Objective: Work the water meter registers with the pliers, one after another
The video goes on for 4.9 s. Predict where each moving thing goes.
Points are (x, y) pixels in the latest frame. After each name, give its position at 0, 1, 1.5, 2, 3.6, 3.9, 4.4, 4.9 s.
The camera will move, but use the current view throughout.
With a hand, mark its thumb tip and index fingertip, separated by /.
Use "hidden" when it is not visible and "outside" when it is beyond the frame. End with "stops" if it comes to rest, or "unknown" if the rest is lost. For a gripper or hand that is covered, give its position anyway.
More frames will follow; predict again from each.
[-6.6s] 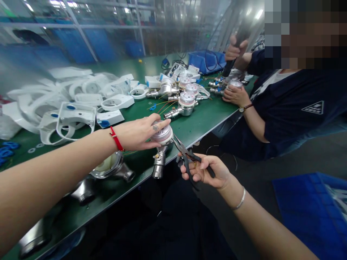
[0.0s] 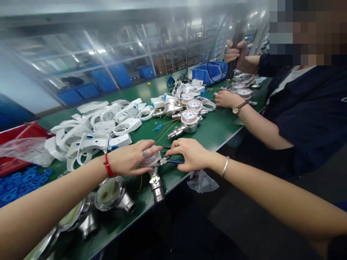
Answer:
blue-handled cutting pliers: (171, 161) (173, 166) (175, 165) (175, 165) (169, 176) (169, 176) (165, 175) (167, 176)
steel water meter with wires: (151, 161) (152, 163) (154, 163) (154, 164) (148, 166) (145, 169) stops
left hand: (152, 168)/(162, 149) (143, 170)/(156, 155) (142, 169)/(156, 156) (142, 170)/(157, 156) (159, 148)/(151, 148) (158, 149)/(151, 149) (157, 148)/(149, 148) (158, 155)/(148, 156)
right hand: (179, 163)/(165, 157) (176, 176)/(168, 165) (173, 176)/(163, 174) (177, 173)/(170, 162) (168, 182)/(160, 167) (167, 182)/(160, 168) (163, 185)/(159, 168) (164, 186)/(159, 169)

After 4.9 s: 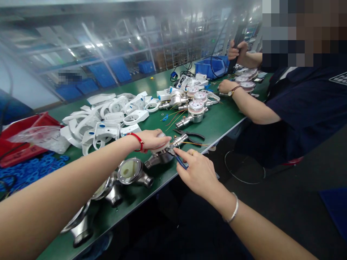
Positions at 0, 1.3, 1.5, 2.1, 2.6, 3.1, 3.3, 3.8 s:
blue-handled cutting pliers: (178, 158) (182, 159) (184, 159) (185, 163) (188, 164) (191, 164) (188, 164) (188, 161)
steel water meter with wires: (164, 151) (166, 152) (166, 151) (168, 154) (169, 152) (173, 150) stops
left hand: (172, 138)/(161, 141) (169, 136)/(164, 144) (172, 140)/(169, 142) (169, 138)/(169, 141) (176, 136)/(175, 132) (176, 148)/(177, 143) (177, 145)/(176, 141) (171, 153)/(179, 141)
right hand: (180, 164)/(174, 150) (184, 165)/(177, 149) (186, 165)/(178, 150) (187, 168)/(178, 154) (189, 168)/(181, 155) (190, 168)/(183, 155) (187, 167)/(183, 153) (190, 166)/(183, 152)

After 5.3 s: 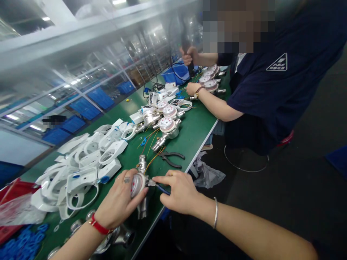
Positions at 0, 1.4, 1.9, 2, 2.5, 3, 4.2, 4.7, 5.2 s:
blue-handled cutting pliers: (160, 188) (148, 195) (160, 195) (163, 192) (163, 188) (159, 194) (160, 189) (162, 195) (161, 189)
steel water meter with wires: (139, 188) (131, 190) (135, 190) (135, 189) (137, 191) (138, 189) (140, 190) stops
left hand: (146, 188)/(141, 176) (136, 189)/(133, 179) (139, 190)/(141, 178) (139, 189)/(142, 178) (140, 190)/(141, 179) (143, 189)/(143, 178) (146, 193)/(147, 179) stops
right hand: (164, 195)/(152, 181) (147, 207)/(136, 195) (163, 202)/(154, 184) (165, 197)/(156, 181) (165, 193)/(155, 179) (164, 202)/(154, 187) (165, 198)/(157, 184) (164, 202)/(152, 183) (167, 197)/(156, 187)

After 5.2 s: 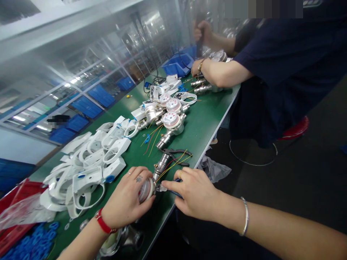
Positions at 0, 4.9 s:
left hand: (152, 193)/(154, 179) (114, 236)/(92, 233)

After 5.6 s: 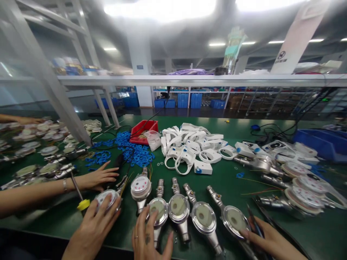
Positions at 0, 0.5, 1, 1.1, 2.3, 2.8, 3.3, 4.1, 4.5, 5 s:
blue-handled cutting pliers: (255, 225) (237, 214) (277, 243) (303, 257) hidden hidden hidden outside outside outside
steel water meter with wires: (236, 221) (218, 211) (205, 189) stops
steel water meter with white register: (304, 201) (304, 201) (304, 201) (304, 201) (269, 204) (261, 220) (249, 242) (258, 252) stops
right hand: (242, 227)/(242, 225) (226, 217)/(228, 210) (273, 240)/(270, 231) (299, 255)/(296, 244) unknown

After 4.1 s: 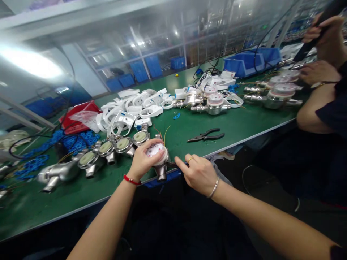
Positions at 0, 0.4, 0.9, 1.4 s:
right hand: (185, 166)/(176, 158) (182, 157)/(174, 153) stops

